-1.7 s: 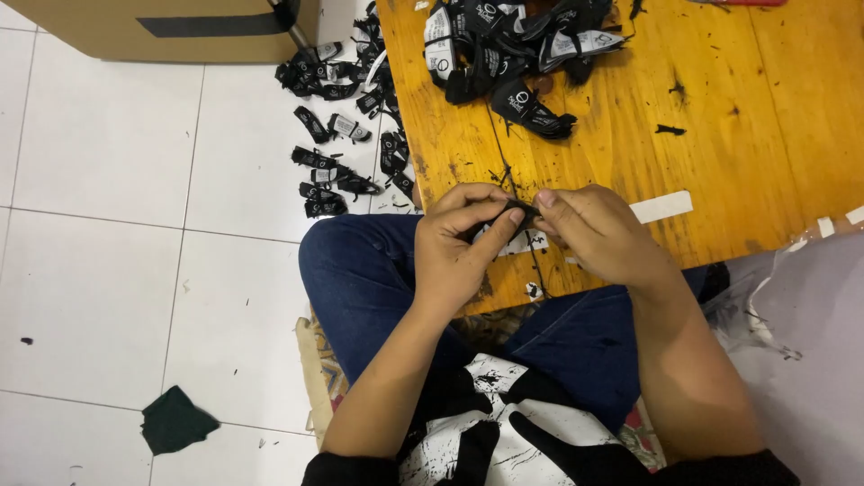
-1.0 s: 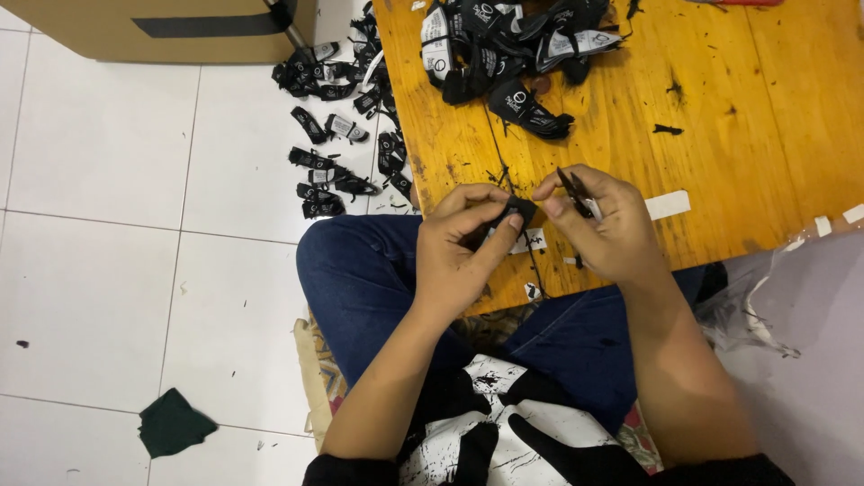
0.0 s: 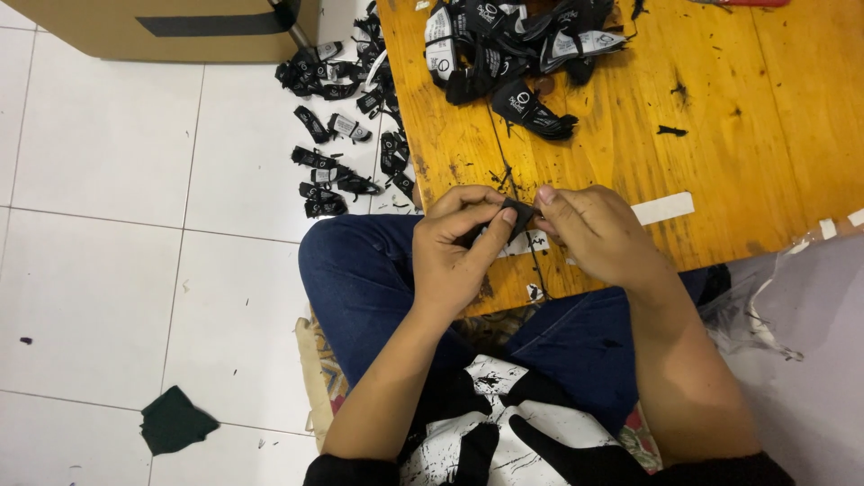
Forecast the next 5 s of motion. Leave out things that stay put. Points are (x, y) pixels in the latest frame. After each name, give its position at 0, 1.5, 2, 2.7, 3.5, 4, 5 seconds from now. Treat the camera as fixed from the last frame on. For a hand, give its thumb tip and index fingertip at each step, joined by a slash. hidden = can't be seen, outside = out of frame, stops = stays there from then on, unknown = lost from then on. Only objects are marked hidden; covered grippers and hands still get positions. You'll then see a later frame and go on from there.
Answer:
bundle of black fabric labels: (498, 221) (498, 222) (502, 217) (519, 228) (512, 215) (523, 228) (524, 240)
black thread snips: (537, 212) (537, 212) (556, 195) (577, 200) (582, 208) (586, 211) (626, 185)
left hand: (510, 211)/(512, 204) (513, 214)/(513, 206) (512, 217)/(511, 201) (537, 242)/(520, 199) (532, 253)/(516, 197) (538, 237)/(528, 216) (541, 249)/(534, 233)
right hand: (546, 183)/(560, 250) (545, 180)/(564, 250) (580, 171)/(546, 229) (540, 205)/(542, 202) (532, 233)/(539, 207) (544, 223)/(539, 215) (589, 183)/(577, 185)

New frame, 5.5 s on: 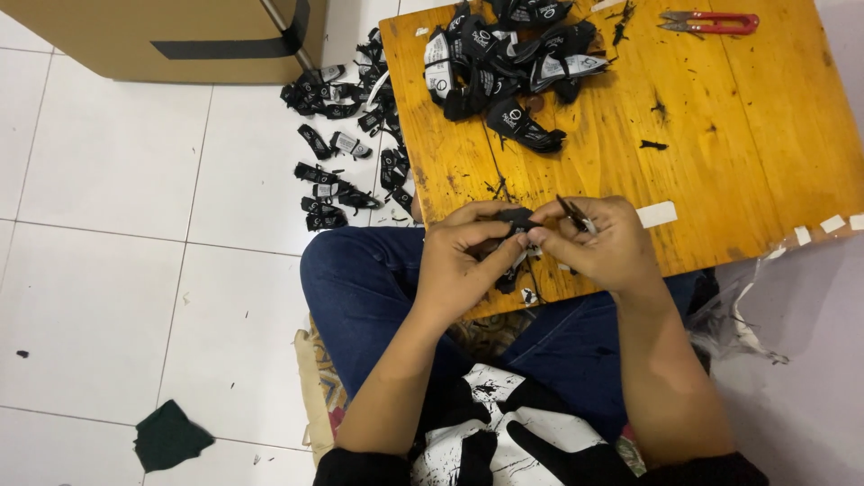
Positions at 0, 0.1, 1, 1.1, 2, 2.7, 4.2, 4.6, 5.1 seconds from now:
bundle of black fabric labels: (513, 240) (514, 239) (513, 242) (513, 243) (506, 243) (509, 245) (488, 245) stops
black thread snips: (576, 216) (579, 214) (582, 209) (579, 209) (691, 167) (580, 207) (528, 218) stops
left hand: (523, 236)/(517, 220) (528, 240)/(520, 219) (527, 236)/(523, 223) (527, 238)/(523, 225) (520, 228)/(512, 216) (524, 233)/(518, 223) (508, 223)/(504, 212) stops
right hand: (530, 237)/(531, 221) (534, 229)/(531, 221) (543, 211)/(536, 209) (540, 206)/(532, 204) (659, 160)/(647, 168) (540, 213)/(536, 207) (537, 189)/(537, 244) (536, 196)/(543, 248) (533, 197)/(549, 251)

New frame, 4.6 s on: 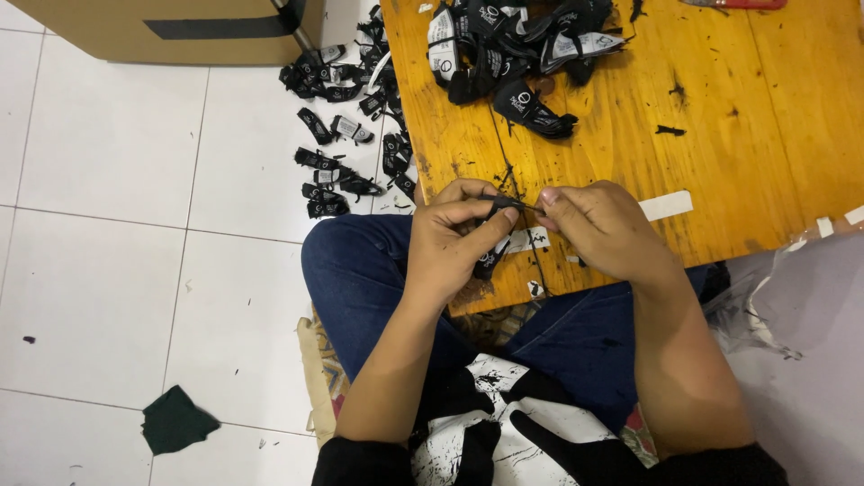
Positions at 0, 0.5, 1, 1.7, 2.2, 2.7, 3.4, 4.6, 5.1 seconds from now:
bundle of black fabric labels: (493, 238) (492, 238) (494, 239) (499, 241) (499, 242) (501, 243) (501, 243) (512, 237) (513, 239)
black thread snips: (535, 209) (534, 209) (536, 212) (535, 213) (534, 214) (535, 213) (534, 213) (583, 209) (583, 206)
left hand: (514, 214)/(510, 203) (513, 216)/(510, 204) (516, 217)/(514, 206) (523, 218)/(521, 211) (524, 220)/(520, 212) (524, 219)/(520, 211) (526, 221)/(524, 214) (519, 216)/(525, 200) (512, 219)/(524, 207)
right hand: (545, 185)/(552, 239) (542, 186)/(558, 243) (545, 187)/(563, 246) (544, 188)/(545, 242) (543, 186)/(556, 244) (545, 182)/(561, 245) (543, 185)/(566, 246) (536, 238)/(546, 208) (546, 214)/(536, 178)

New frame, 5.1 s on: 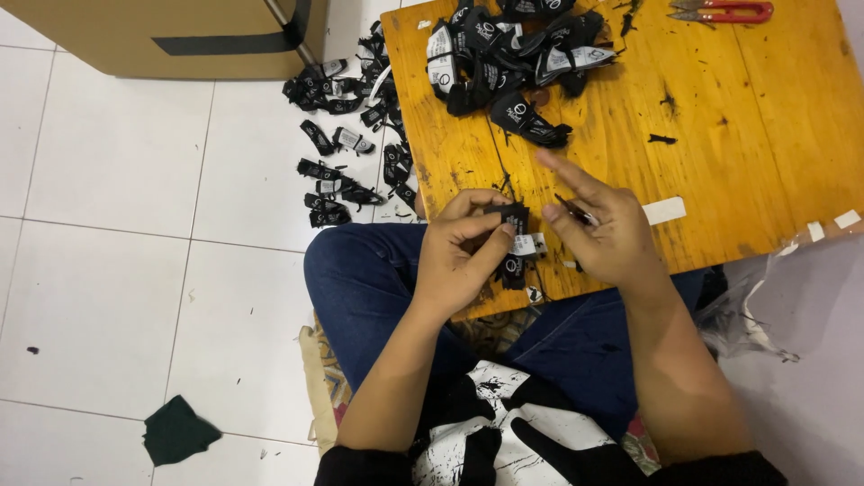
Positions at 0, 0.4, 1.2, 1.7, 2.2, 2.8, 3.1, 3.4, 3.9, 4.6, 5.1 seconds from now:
bundle of black fabric labels: (510, 244) (518, 253) (522, 247) (517, 256) (516, 258) (504, 256) (503, 257) (495, 251) (495, 253) (494, 254) (498, 246)
black thread snips: (578, 212) (592, 195) (582, 215) (579, 217) (575, 214) (572, 211) (585, 196) (543, 214) (538, 221) (538, 223) (580, 221)
left hand: (509, 225)/(521, 214) (523, 238)/(536, 226) (532, 234)/(529, 227) (534, 236)/(534, 239) (530, 238)/(533, 242) (521, 234)/(527, 235) (520, 235)/(528, 238) (517, 223)/(519, 225) (518, 222)/(517, 223) (516, 224)/(515, 225) (502, 211)/(512, 219)
right hand: (542, 220)/(532, 186) (561, 185)/(547, 179) (540, 230)/(539, 218) (532, 242)/(534, 225) (544, 217)/(541, 217) (532, 231)/(525, 206) (550, 204)/(545, 199) (557, 196)/(534, 236) (548, 193)/(570, 257) (545, 192)/(549, 253) (542, 246)/(545, 211)

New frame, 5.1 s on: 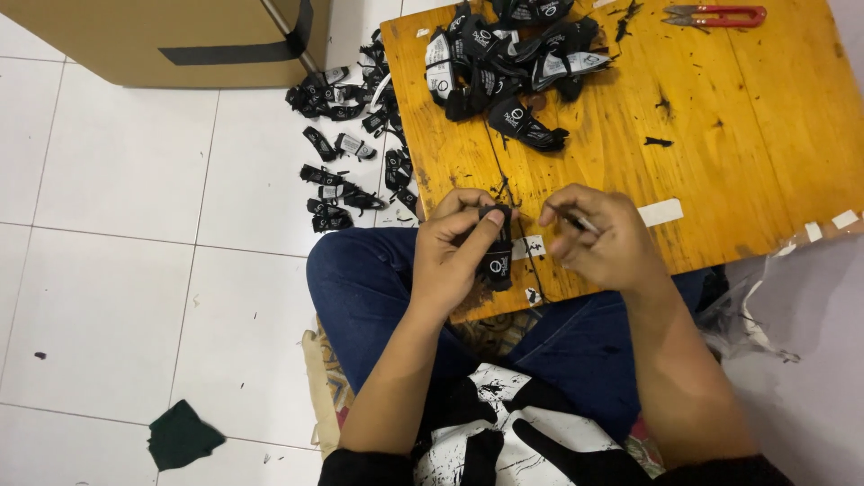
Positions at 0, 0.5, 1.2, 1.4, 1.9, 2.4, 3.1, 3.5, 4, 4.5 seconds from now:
bundle of black fabric labels: (495, 248) (504, 237) (505, 215) (511, 219) (533, 227) (530, 227) (528, 228) (512, 214) (458, 175) (446, 166)
black thread snips: (576, 223) (573, 250) (593, 200) (587, 202) (587, 201) (595, 200) (597, 205) (582, 186) (525, 175) (505, 179)
left hand: (499, 214)/(509, 222) (498, 209)/(504, 198) (494, 231)/(494, 191) (502, 239)/(507, 198) (535, 235)/(519, 176) (528, 225)/(507, 210) (537, 229)/(525, 206) (515, 214)/(511, 198) (481, 167)/(482, 161) (474, 163)/(466, 159)
right hand: (539, 248)/(542, 214) (514, 274)/(508, 254) (549, 222)/(553, 200) (536, 214)/(547, 207) (550, 208)/(549, 205) (545, 219)/(555, 202) (542, 212)/(547, 206) (607, 162)/(557, 191) (545, 164)/(533, 207) (513, 175)/(514, 213)

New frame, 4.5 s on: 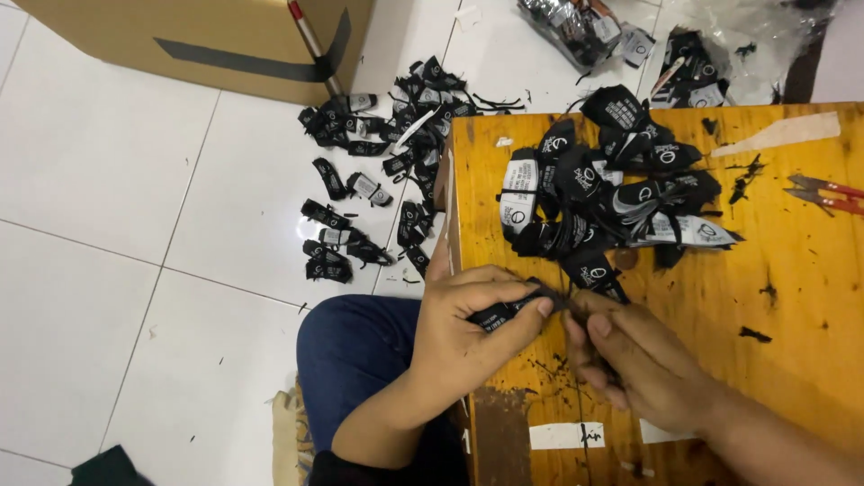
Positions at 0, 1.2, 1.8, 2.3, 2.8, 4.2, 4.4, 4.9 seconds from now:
bundle of black fabric labels: (516, 306) (494, 282) stops
black thread snips: (575, 316) (550, 287) stops
left hand: (551, 309)/(542, 305) (521, 273)/(521, 268) (516, 274)/(519, 270) stops
right hand: (591, 321)/(580, 354) (548, 278)/(563, 329) stops

